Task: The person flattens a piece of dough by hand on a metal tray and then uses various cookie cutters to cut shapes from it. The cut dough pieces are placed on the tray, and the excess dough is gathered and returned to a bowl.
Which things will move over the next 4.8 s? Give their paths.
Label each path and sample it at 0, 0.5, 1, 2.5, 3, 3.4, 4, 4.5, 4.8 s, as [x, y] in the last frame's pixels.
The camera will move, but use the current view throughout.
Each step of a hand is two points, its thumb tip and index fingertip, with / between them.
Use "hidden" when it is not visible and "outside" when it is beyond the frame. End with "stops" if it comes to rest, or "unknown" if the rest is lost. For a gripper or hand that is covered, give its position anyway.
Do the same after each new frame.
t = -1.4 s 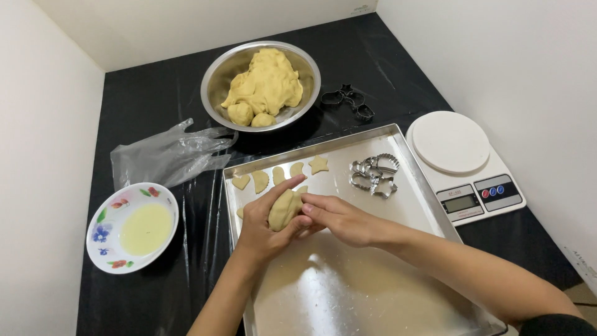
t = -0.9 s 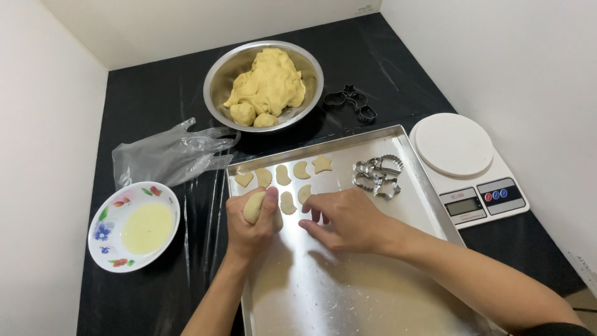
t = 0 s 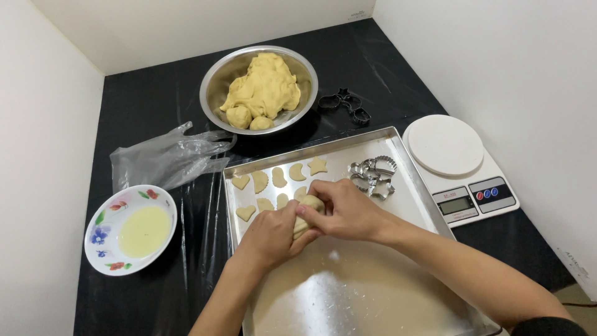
piece of pale dough: [307, 211] [300, 217] [298, 210] [308, 211] [305, 220] [307, 214] [312, 198] [340, 184] [336, 197]
left hand: [320, 230]/[296, 217] [307, 211]/[295, 234] [301, 210]/[290, 223] [305, 209]/[297, 230] [293, 210]/[290, 233] [300, 213]/[296, 236] [301, 206]/[303, 203] [300, 213]/[280, 210] [272, 200]/[283, 192]
right hand: [301, 210]/[310, 210] [302, 234]/[295, 206] [306, 215]/[319, 234] [307, 208]/[313, 214] [298, 224]/[288, 211] [302, 212]/[298, 214] [309, 194]/[301, 192] [319, 188]/[305, 178] [310, 197]/[310, 209]

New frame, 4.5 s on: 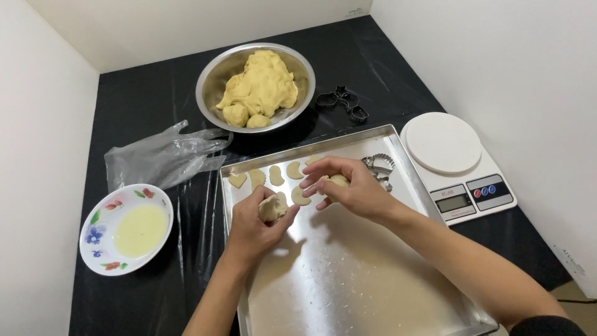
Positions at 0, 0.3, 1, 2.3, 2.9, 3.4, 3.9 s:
piece of pale dough: [338, 182] [333, 195] hidden hidden hidden [335, 169] [329, 185]
small lump of pale dough: [271, 208] [270, 205] hidden [276, 202] [339, 154] [349, 146] [349, 146]
left hand: [297, 211]/[278, 208] [270, 198]/[281, 190] [256, 187]/[269, 216] [272, 201]/[276, 175] [246, 199]/[274, 183] [235, 202]/[262, 184] [303, 225]/[289, 190]
right hand: [317, 186]/[303, 176] [308, 195]/[308, 207] [293, 231]/[294, 225] [287, 233]/[278, 196] [336, 164]/[342, 145] [317, 177]/[317, 159] [301, 183]/[320, 196]

